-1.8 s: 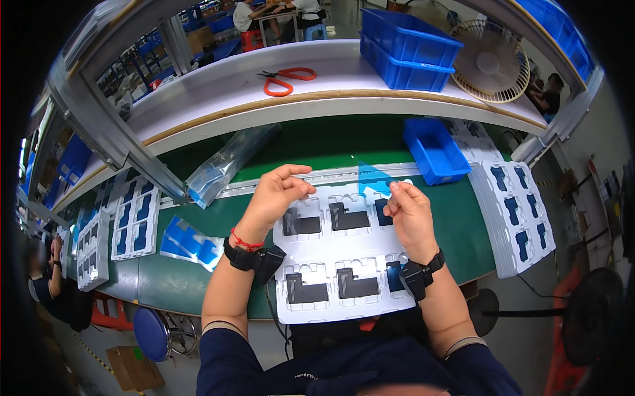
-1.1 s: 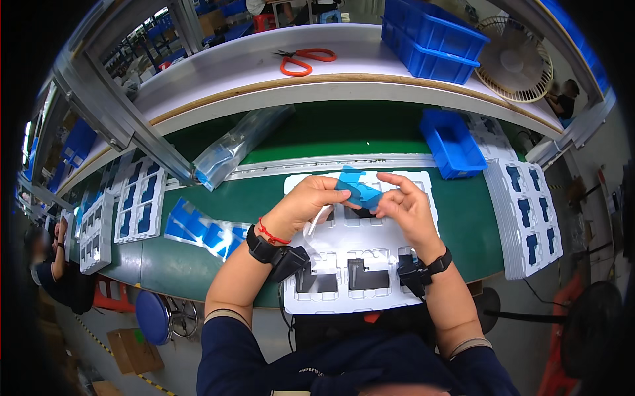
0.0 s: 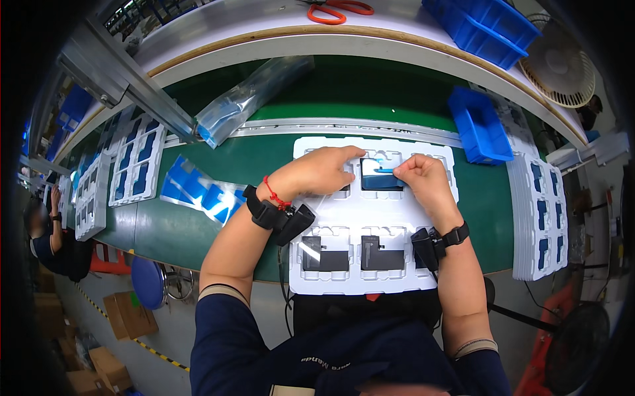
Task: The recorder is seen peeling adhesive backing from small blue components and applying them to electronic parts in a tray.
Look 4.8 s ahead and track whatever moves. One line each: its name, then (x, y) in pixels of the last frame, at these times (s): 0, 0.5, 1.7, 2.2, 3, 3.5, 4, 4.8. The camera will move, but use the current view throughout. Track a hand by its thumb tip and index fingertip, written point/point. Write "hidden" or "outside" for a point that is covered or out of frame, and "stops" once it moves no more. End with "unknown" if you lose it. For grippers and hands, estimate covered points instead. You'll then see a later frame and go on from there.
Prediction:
left hand: (351, 178)/(363, 154) (352, 181)/(361, 159) (354, 183)/(369, 171) (345, 168)/(356, 162) (348, 173)/(360, 161) (353, 181)/(368, 172) (353, 181)/(368, 173) (349, 171)/(360, 157)

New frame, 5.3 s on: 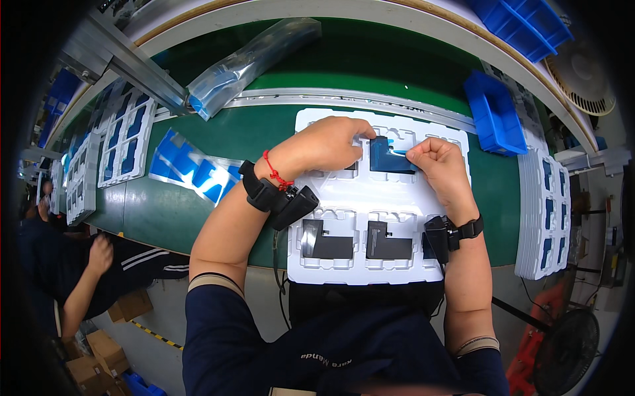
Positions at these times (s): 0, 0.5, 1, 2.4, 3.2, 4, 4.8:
clear backing strip with blue films: hidden hidden hidden (176, 191) (175, 122) (400, 155) (383, 110)
left hand: (357, 151)/(372, 137) (361, 159)/(375, 151) (386, 133)/(381, 123) (206, 217)/(186, 193) (174, 127)/(168, 115) (396, 162)/(387, 111) (390, 156)/(400, 146)
right hand: (409, 155)/(410, 157) (405, 157)/(408, 159) (428, 157)/(448, 133) (424, 244)/(426, 244) (494, 275)/(497, 267) (430, 172)/(438, 166) (429, 208)/(458, 172)

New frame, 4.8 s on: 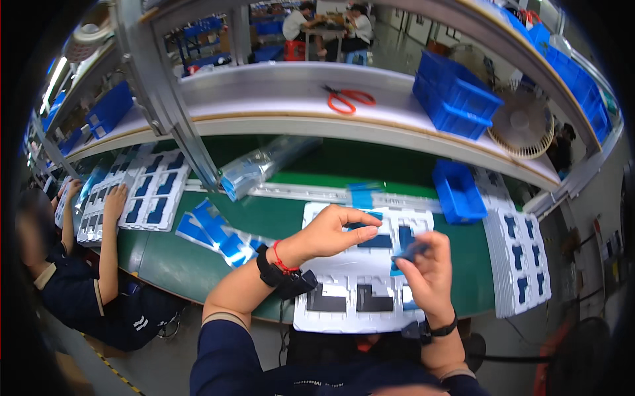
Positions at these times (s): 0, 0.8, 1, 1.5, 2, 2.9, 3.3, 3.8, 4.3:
blue L-shaped film: (409, 252) (383, 274) (374, 294) (373, 298) stops
clear backing strip with blue films: (365, 201) (358, 221) (342, 205) (337, 192) (337, 191) (337, 192) (357, 213) (354, 209) (356, 218)
left hand: (370, 232)/(377, 225) (376, 263)/(377, 251) (365, 237)/(366, 228) (353, 209)/(351, 205) (351, 208)/(352, 206) (348, 208)/(347, 205) (356, 222)/(373, 193) (357, 231)/(372, 191) (359, 228)/(372, 191)
right hand: (400, 264)/(417, 235) (403, 278)/(407, 274) (395, 293)/(398, 293) (391, 299)/(393, 299) (391, 299)/(393, 299) (391, 302)/(396, 291) (409, 264)/(417, 252) (394, 298)/(396, 288) (390, 307)/(392, 302)

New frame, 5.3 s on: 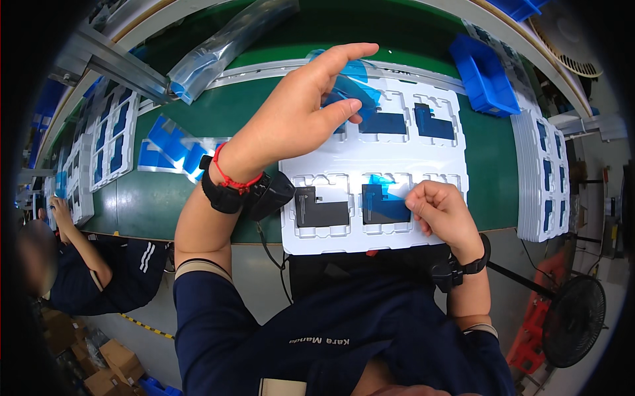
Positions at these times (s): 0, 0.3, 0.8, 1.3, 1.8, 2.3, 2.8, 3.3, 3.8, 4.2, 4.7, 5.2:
blue L-shaped film: hidden hidden hidden hidden hidden hidden hidden hidden (464, 86) (399, 113) (368, 105) (330, 118)
clear backing strip with blue films: (349, 85) (349, 86) (350, 86) (350, 88) (350, 87) (352, 90) (358, 84) (375, 113) (338, 82) (370, 75) (351, 69) (225, 20)
left hand: (357, 104)/(373, 53) (354, 104)/(372, 54) (354, 105)/(373, 56) (354, 106)/(374, 58) (353, 105)/(375, 57) (355, 107)/(375, 60) (360, 109)/(383, 64) (373, 114)/(384, 97) (367, 92)/(338, 104) (366, 113)/(361, 112) (347, 104)/(327, 107) (223, 24)/(230, 6)
right hand: (408, 202)/(411, 208) (412, 201)/(417, 206) (407, 207)/(412, 212) (404, 207)/(409, 212) (403, 206)/(407, 211) (401, 210)/(408, 207) (405, 138)/(427, 107) (389, 119)/(393, 106) (475, 95)/(487, 86) (388, 119)/(405, 67) (390, 106)/(394, 107) (355, 116)/(362, 122)

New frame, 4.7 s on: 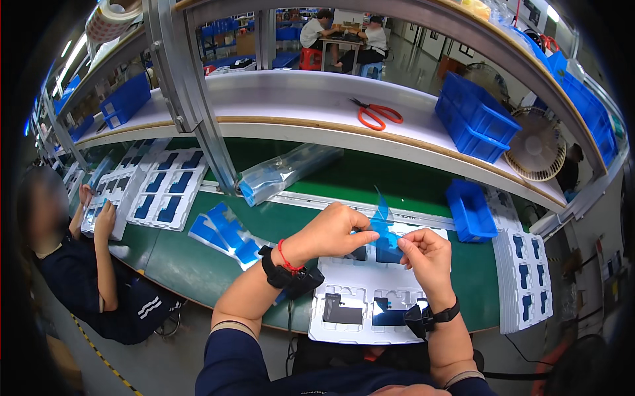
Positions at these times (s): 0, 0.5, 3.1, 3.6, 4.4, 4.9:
blue L-shaped film: (388, 239) (355, 243) (346, 244) (351, 247) stops
blue L-shaped film: hidden hidden hidden hidden (423, 204) (378, 223)
clear backing strip with blue films: (380, 214) (316, 161) (323, 166) (381, 211) (366, 227) (361, 234)
left hand: (375, 237)/(360, 237) (315, 164)/(320, 151) (324, 170)/(328, 158) (369, 226)/(384, 193) (365, 200)/(344, 209) (371, 225)/(363, 227)
right hand: (400, 240)/(402, 241) (374, 246)/(379, 250) (365, 251)/(370, 239) (388, 229)/(402, 205) (430, 209)/(437, 203) (388, 231)/(397, 210)

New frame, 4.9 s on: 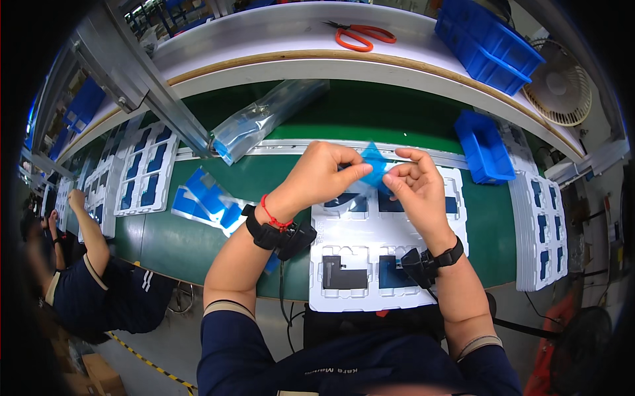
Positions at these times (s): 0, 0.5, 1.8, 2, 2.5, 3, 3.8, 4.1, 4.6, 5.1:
white plastic tray of parts: (388, 236) (388, 236) (388, 236) (388, 236) (388, 236) (391, 234) (417, 224) (517, 231) (538, 222) (545, 228)
blue L-shaped film: (390, 204) (390, 204) (390, 204) (390, 204) (390, 204) (390, 204) (433, 192) (551, 217) (555, 197) (564, 204)
blue L-shaped film: (392, 274) (392, 274) (392, 274) (392, 274) (392, 274) (392, 274) (415, 274) (512, 245) (533, 221) (542, 228)
blue L-shaped film: (346, 203) (346, 203) (346, 203) (346, 203) (346, 203) (346, 203) (374, 183) (533, 182) (535, 188) (546, 199)
blue L-shaped film: (375, 168) (375, 232) (344, 276) (343, 275) (344, 274) (344, 274) (354, 264) (491, 210) (536, 258) (547, 265)
clear backing strip with blue films: (355, 183) (329, 119) (340, 126) (340, 122) (344, 127) (343, 143) (333, 127) (340, 146) (352, 158) (358, 158)
left hand: (366, 172)/(357, 174) (339, 127)/(333, 118) (347, 135)/(341, 126) (347, 133)/(342, 124) (347, 138)/(342, 128) (351, 154)/(348, 146) (337, 141)/(335, 132) (338, 158)/(340, 148) (345, 169)/(350, 159) (353, 170)/(359, 158)
right hand: (387, 178)/(396, 151) (405, 236)/(411, 239) (363, 279)/(370, 283) (365, 278)/(372, 281) (375, 276)/(382, 265) (459, 245)/(464, 245) (498, 253)/(499, 228) (550, 285)/(554, 271) (541, 268)/(542, 270) (547, 273)/(561, 280)

